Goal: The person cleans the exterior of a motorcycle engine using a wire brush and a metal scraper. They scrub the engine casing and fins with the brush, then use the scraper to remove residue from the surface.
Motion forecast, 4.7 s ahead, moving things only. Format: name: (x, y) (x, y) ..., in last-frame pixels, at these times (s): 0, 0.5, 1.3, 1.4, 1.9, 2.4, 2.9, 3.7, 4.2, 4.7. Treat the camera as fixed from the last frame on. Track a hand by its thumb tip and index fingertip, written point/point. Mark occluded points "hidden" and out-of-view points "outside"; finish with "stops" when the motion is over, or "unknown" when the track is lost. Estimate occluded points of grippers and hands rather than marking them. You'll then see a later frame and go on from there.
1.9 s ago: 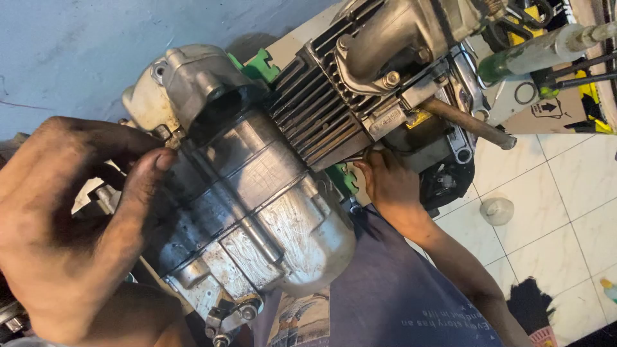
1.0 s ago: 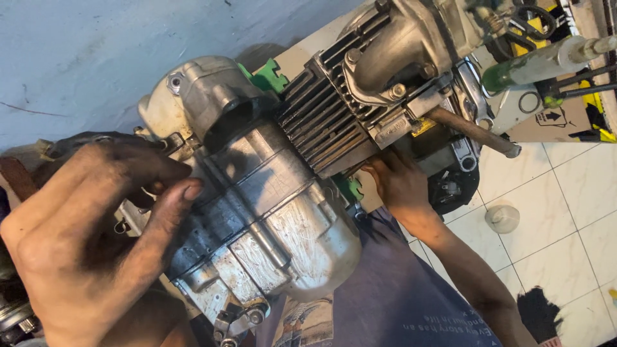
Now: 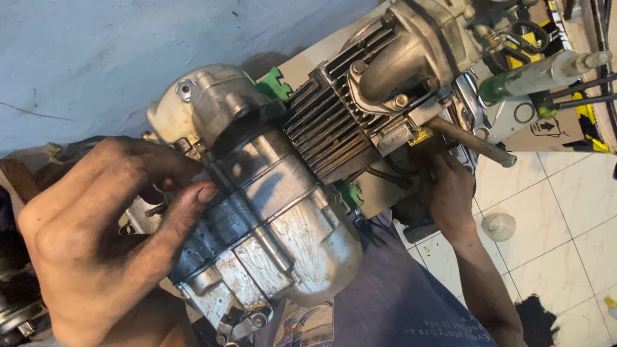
yellow-handled brush with red tip: (421, 135) (421, 135) (417, 141) (418, 141) (420, 142) hidden hidden (437, 134) (455, 109) hidden
left hand: (200, 190)/(181, 172) (199, 186)/(181, 167) (205, 187)/(185, 166) (198, 187)/(185, 169) (195, 187)/(180, 167) (230, 174)/(209, 159) (252, 169)/(222, 161) (236, 169)/(235, 144) (238, 177)/(236, 150) (251, 168)/(238, 141)
right hand: (424, 170)/(424, 153) (411, 170)/(413, 156) (399, 155)/(425, 123) (402, 154)/(431, 116) (407, 157)/(427, 118) (399, 150)/(418, 130) (417, 140)/(427, 134) (435, 155)/(447, 127) (438, 116)/(458, 103) (428, 120)/(442, 114)

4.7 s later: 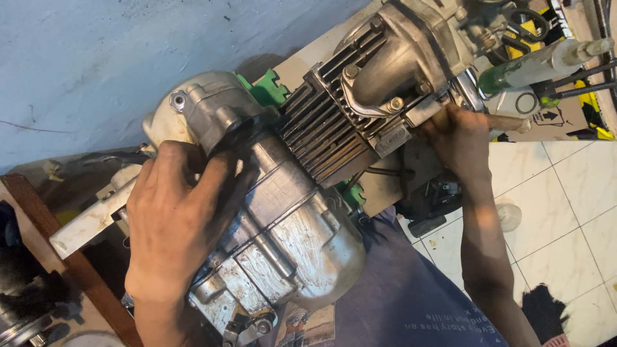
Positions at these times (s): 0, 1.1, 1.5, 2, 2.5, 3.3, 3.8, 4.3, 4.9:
yellow-handled brush with red tip: hidden (322, 236) (319, 231) (329, 219) (315, 233) (290, 241) (333, 142) (267, 145) (319, 222)
left hand: (240, 181)/(226, 155) (235, 202)/(225, 186) (229, 217)/(211, 201) (231, 214)/(209, 193) (215, 216)/(209, 200) (211, 214)/(199, 186) (220, 216)/(211, 181) (217, 219)/(208, 184) (220, 217)/(205, 183)
right hand: (421, 121)/(435, 115) (300, 231)/(292, 209) (303, 226)/(273, 202) (308, 216)/(291, 194) (287, 221)/(267, 198) (283, 239)/(257, 218) (325, 186)/(307, 158) (251, 190)/(234, 152) (279, 201)/(258, 190)

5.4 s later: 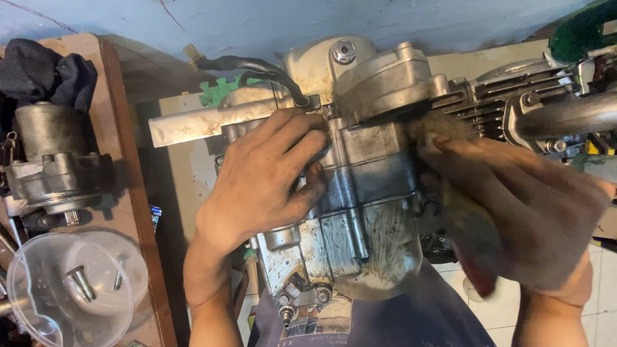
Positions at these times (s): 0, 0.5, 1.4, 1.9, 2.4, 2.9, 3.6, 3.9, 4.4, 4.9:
yellow-handled brush with red tip: (458, 198) (374, 231) (366, 236) (471, 188) (480, 145) (506, 198) (523, 144) (487, 203) (536, 202) (455, 221)
left hand: (311, 172)/(317, 143) (315, 184)/(320, 135) (315, 181)/(323, 127) (321, 183)/(342, 133) (323, 203)/(331, 164) (325, 188)/(335, 153) (313, 195)/(341, 161) (331, 196)/(332, 175) (321, 199)/(328, 179) (323, 190)/(327, 169)
right hand: (432, 200)/(437, 160) (366, 225)/(358, 205) (356, 216)/(354, 209) (436, 189)/(443, 161) (442, 135)/(480, 134) (482, 180)/(499, 170) (483, 125)/(511, 126) (445, 172)/(468, 164) (483, 190)/(507, 184) (416, 218)/(413, 205)

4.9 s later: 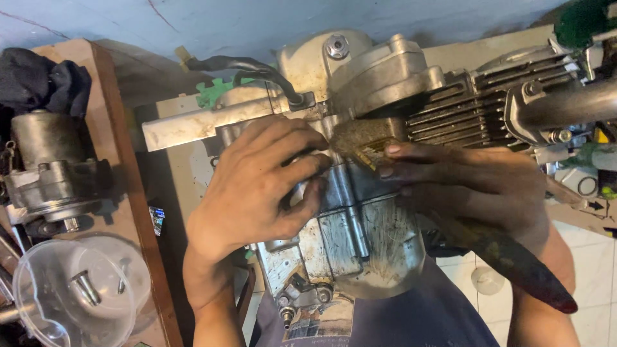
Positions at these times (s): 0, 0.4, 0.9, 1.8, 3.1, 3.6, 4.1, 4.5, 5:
yellow-handled brush with red tip: (448, 212) (463, 188) (370, 107) (435, 174) (414, 142) (416, 162) (481, 184) (399, 203) (294, 164)
left hand: (316, 186)/(319, 164) (276, 149)/(283, 134) (268, 140)/(273, 126) (305, 224)/(266, 112) (308, 225)/(269, 121) (309, 223)/(271, 117) (306, 229)/(276, 134) (271, 241)/(227, 161) (274, 238)/(229, 168)
right hand: (409, 211)/(406, 198) (448, 234)/(433, 196) (331, 160)/(331, 130) (376, 191)/(394, 183) (350, 149)/(363, 131) (387, 138)/(388, 126) (446, 181)/(459, 158) (365, 214)/(373, 192) (272, 194)/(277, 174)

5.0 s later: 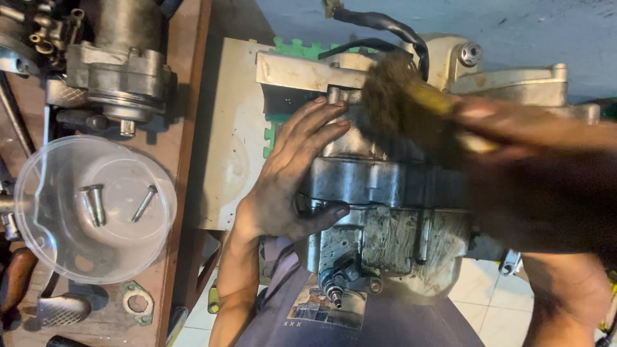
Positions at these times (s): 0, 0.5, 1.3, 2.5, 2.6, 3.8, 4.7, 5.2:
yellow-handled brush with red tip: (487, 140) (511, 173) (499, 84) (534, 102) (530, 150) (568, 208) (592, 217) (530, 338)
left hand: (341, 211)/(345, 126) (313, 164)/(315, 165) (298, 150)/(308, 127) (335, 153)/(343, 123) (340, 158)/(346, 126) (365, 138)/(383, 119) (384, 163)/(398, 152) (383, 154)/(390, 145)
right hand: (436, 161)/(452, 144) (476, 163)/(482, 159) (384, 98)/(414, 86) (480, 95)/(520, 85) (476, 131)/(507, 122) (496, 176)/(536, 183) (542, 170)/(559, 179) (513, 313)/(527, 296)

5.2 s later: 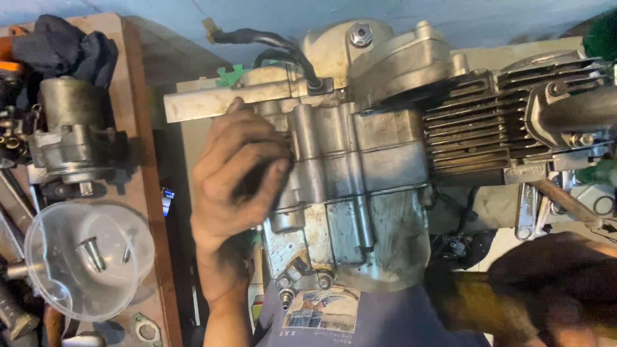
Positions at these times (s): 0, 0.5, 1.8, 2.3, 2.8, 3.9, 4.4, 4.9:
yellow-handled brush with red tip: (521, 308) (524, 243) (549, 174) (527, 189) (515, 186) (510, 196) stops
left hand: (285, 167)/(284, 158) (302, 161)/(301, 149) (276, 131)/(276, 121) (245, 157)/(242, 156) (252, 216)/(242, 209) (208, 175)/(203, 170) (259, 99)/(256, 67) (276, 78)/(273, 50)
right hand: (501, 284)/(511, 261) (574, 259)/(579, 242) (583, 143)/(605, 132) (584, 154)/(593, 143) (534, 187)/(528, 181) (512, 159)/(531, 157) (591, 156)/(601, 140) (598, 137)/(587, 112)

